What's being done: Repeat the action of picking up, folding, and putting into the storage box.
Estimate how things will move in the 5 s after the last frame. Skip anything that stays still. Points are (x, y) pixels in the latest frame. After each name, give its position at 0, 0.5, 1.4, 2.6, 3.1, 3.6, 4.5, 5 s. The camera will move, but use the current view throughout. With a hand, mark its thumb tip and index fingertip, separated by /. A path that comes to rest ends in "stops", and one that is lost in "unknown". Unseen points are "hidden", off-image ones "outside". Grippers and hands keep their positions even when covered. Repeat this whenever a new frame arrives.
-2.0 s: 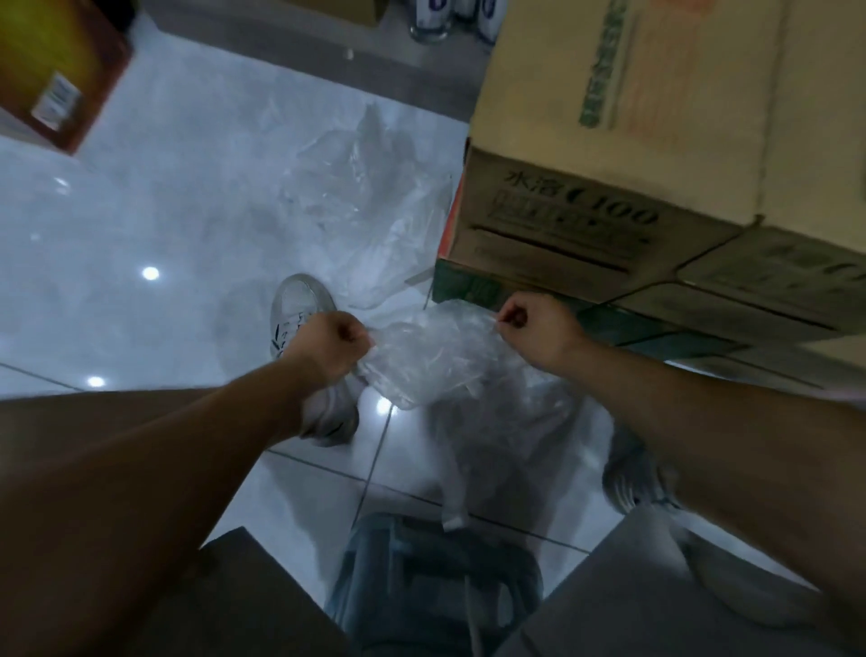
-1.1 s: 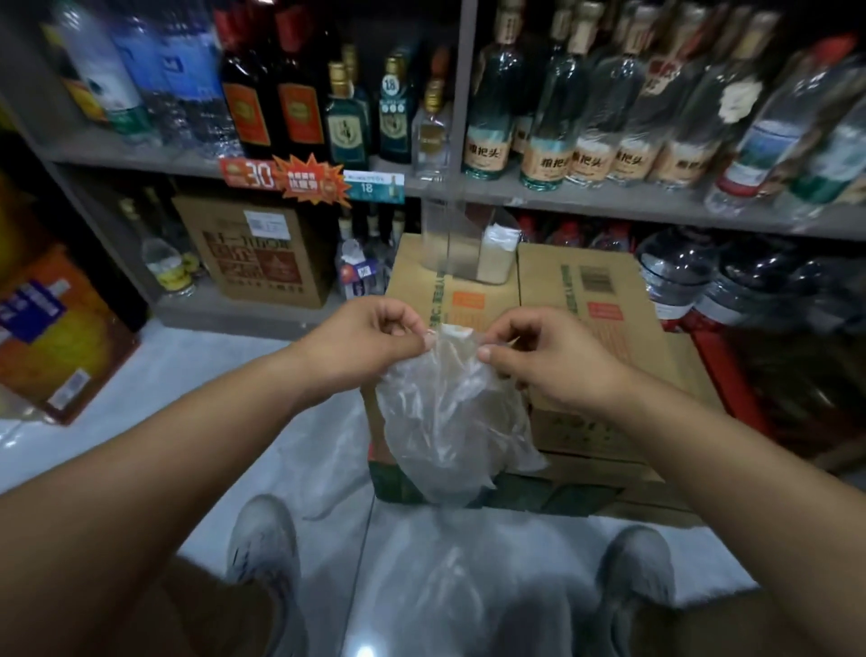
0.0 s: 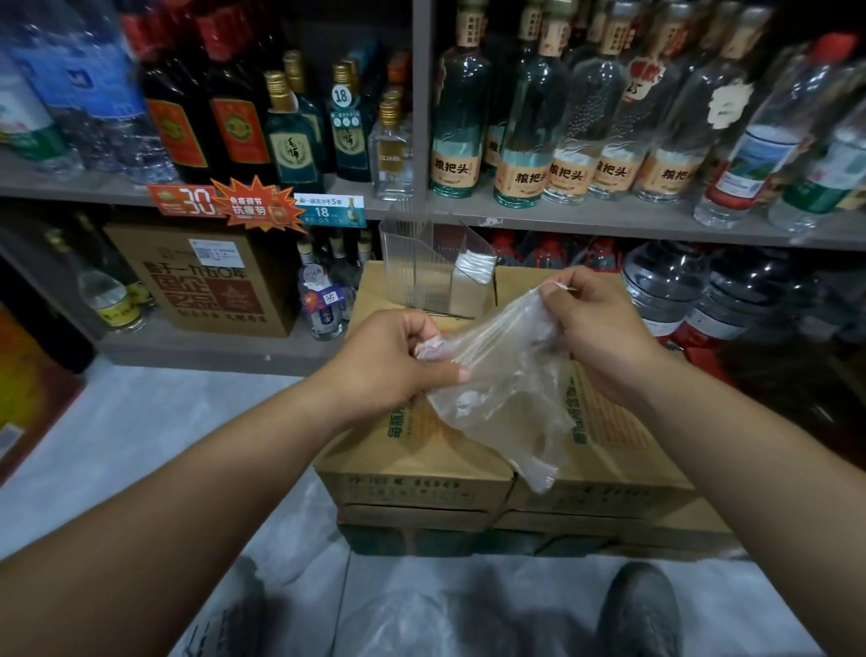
translucent plastic bag: (503, 383) (468, 383) (432, 354) (456, 376) (451, 379) (444, 393) (443, 386) (438, 379)
left hand: (464, 378)/(439, 365) (418, 361)/(405, 363) (368, 353)/(355, 362) (380, 307)/(381, 323) (376, 308)/(372, 324) (404, 380)/(397, 349) (431, 457)/(428, 437) (424, 430)/(419, 425)
right hand: (543, 282)/(535, 298) (543, 287)/(542, 292) (555, 432)/(561, 430) (582, 327)/(583, 334) (585, 330)/(586, 337) (478, 370)/(489, 333) (470, 450)/(469, 446) (471, 442)/(472, 439)

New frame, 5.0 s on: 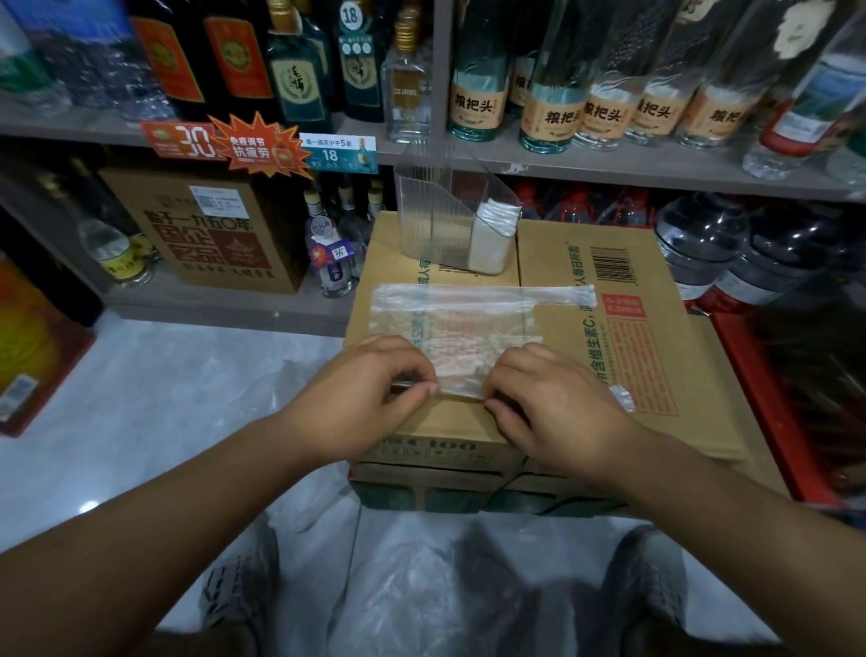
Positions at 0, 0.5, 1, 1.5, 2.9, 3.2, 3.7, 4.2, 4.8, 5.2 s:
translucent plastic bag: (457, 339) (445, 321) (440, 324) (444, 347) (470, 367) (463, 365) (461, 360) (460, 346) (450, 343) (462, 343)
left hand: (442, 391)/(437, 386) (401, 325)/(386, 330) (397, 320)/(375, 291) (405, 341)/(384, 274) (453, 392)/(443, 318) (445, 408)/(441, 382) (449, 405)/(438, 380) (410, 336)/(414, 341) (388, 321)/(386, 332) (436, 360)/(422, 305)
right hand: (491, 405)/(491, 402) (498, 307)/(494, 307) (482, 290)/(477, 295) (479, 322)/(471, 323) (490, 410)/(493, 400) (480, 416)/(491, 394) (498, 385)/(502, 387) (505, 333)/(509, 341) (505, 321)/(515, 333) (506, 324)/(515, 335)

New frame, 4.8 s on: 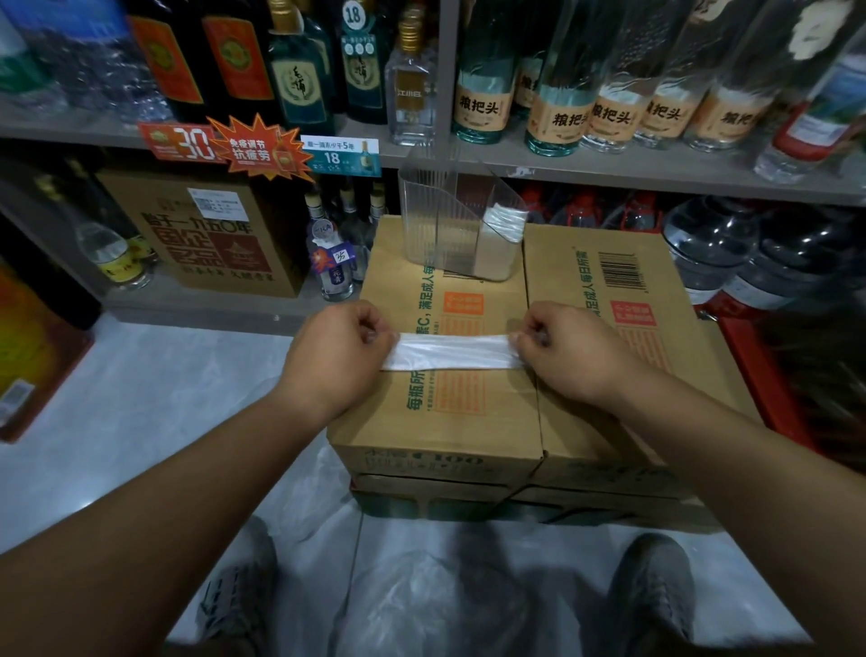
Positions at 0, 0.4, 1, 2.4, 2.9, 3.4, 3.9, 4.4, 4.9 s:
translucent plastic bag: (456, 352) (467, 352) (465, 354) (443, 370) (493, 375) (484, 385) (456, 383) (471, 389) (444, 398)
left hand: (391, 330)/(389, 341) (441, 371)/(427, 313) (444, 380)/(424, 314) (447, 424)/(440, 362) (475, 416)/(467, 394) (471, 400)/(465, 390) (419, 378)/(424, 368) (453, 449)/(443, 361) (425, 434)/(430, 388)
right hand: (512, 330)/(523, 342) (514, 333)/(522, 344) (487, 384)/(495, 325) (459, 407)/(466, 422) (503, 349)/(497, 344) (509, 328)/(507, 321) (506, 360)/(500, 360) (516, 371)/(505, 341) (484, 424)/(476, 393)

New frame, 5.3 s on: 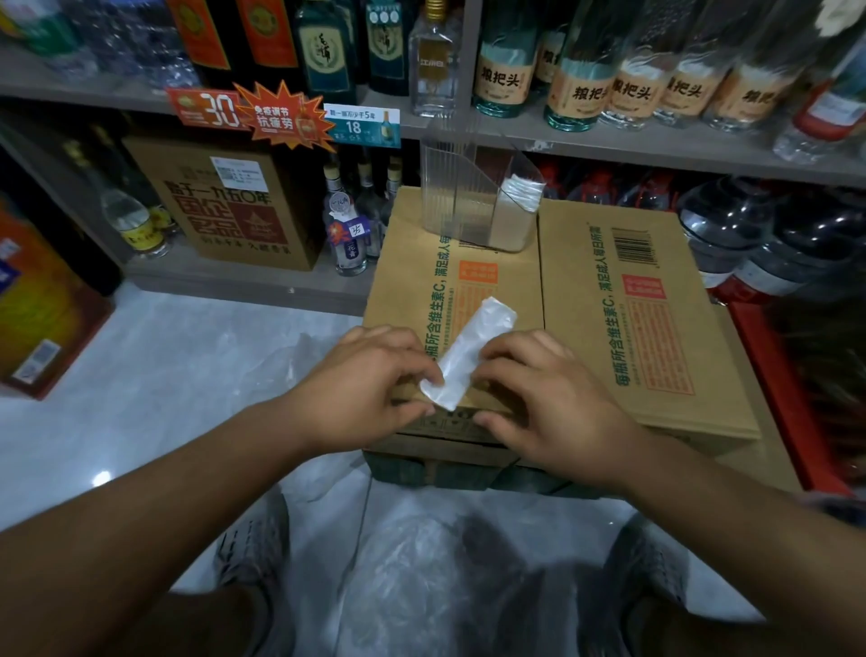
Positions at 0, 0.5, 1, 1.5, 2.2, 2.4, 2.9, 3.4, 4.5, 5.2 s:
translucent plastic bag: (467, 354) (458, 343) (451, 348) (456, 335) (447, 373) (446, 392) (444, 384) (470, 347) (536, 147) (518, 184)
left hand: (435, 408)/(442, 381) (447, 400)/(444, 390) (435, 402)/(451, 347) (435, 352)/(430, 332) (434, 399)/(441, 369) (428, 427)/(441, 382) (427, 403)/(440, 387) (454, 363)/(457, 367) (461, 127)/(428, 128) (452, 139)/(448, 147)
right hand: (481, 418)/(476, 376) (464, 405)/(464, 394) (467, 385)/(465, 386) (479, 307)/(481, 319) (452, 347)/(447, 344) (450, 365)/(445, 362) (452, 424)/(455, 399) (477, 354)/(477, 346) (548, 146)/(550, 140) (524, 172)/(529, 177)

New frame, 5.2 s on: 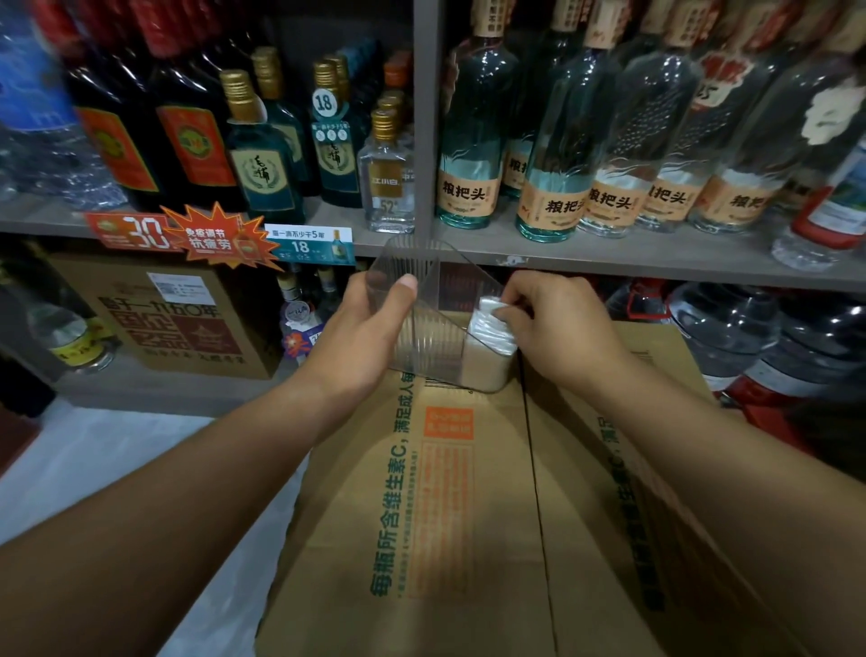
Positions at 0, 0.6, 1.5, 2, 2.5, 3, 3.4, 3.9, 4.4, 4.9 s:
translucent plastic bag: (491, 309) (489, 309) (490, 320) (485, 325) (484, 328) (496, 319) stops
left hand: (405, 274)/(404, 277) (407, 275)/(403, 279) (406, 273)/(403, 278) (405, 274)/(403, 279) (406, 275)/(401, 277) (393, 298)/(364, 289) outside outside outside outside
right hand: (496, 301)/(503, 306) (490, 309)/(489, 311) (475, 339)/(485, 327) (458, 381)/(485, 330) (467, 355)/(477, 310) (502, 365)/(515, 319) outside outside outside outside

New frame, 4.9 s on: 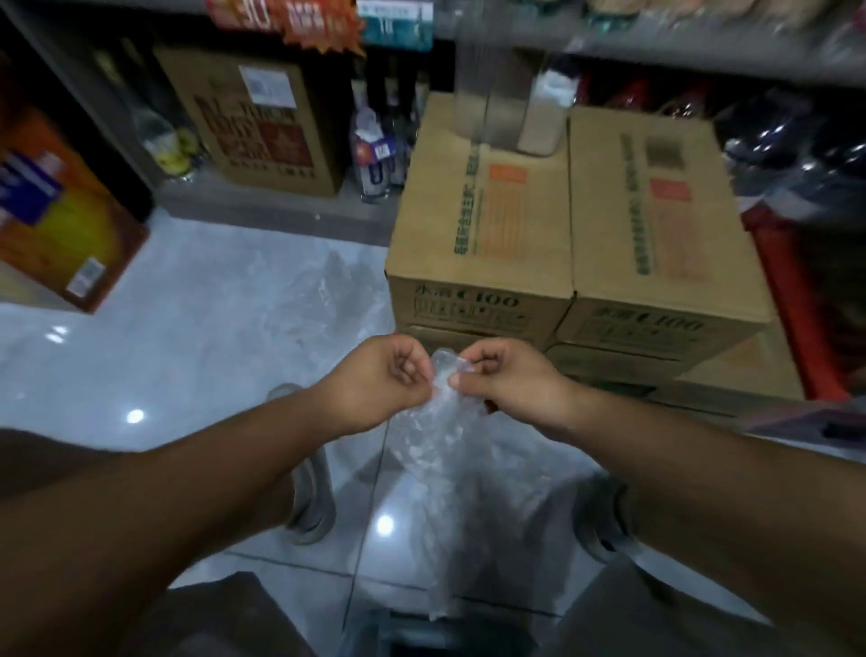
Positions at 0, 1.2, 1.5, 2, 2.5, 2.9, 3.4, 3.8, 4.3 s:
translucent plastic bag: (453, 447) (549, 131) (556, 164) (564, 159) (551, 161) (589, 150) (597, 176) (591, 189) (522, 160)
left hand: (430, 393)/(428, 381) (504, 122)/(497, 123) (548, 130)/(543, 129) (509, 160)/(504, 147) (506, 150)/(504, 144) (536, 168)/(526, 143) (536, 167)/(526, 146) (511, 190)/(504, 185) (452, 171)/(447, 175)
right hand: (447, 379)/(454, 374) (575, 121)/(584, 95) (539, 164)/(546, 152) (609, 112)/(610, 115) (634, 78)/(623, 91) (614, 91)/(602, 104) (610, 91)/(593, 109) (600, 128)/(617, 107) (565, 231)/(559, 223)

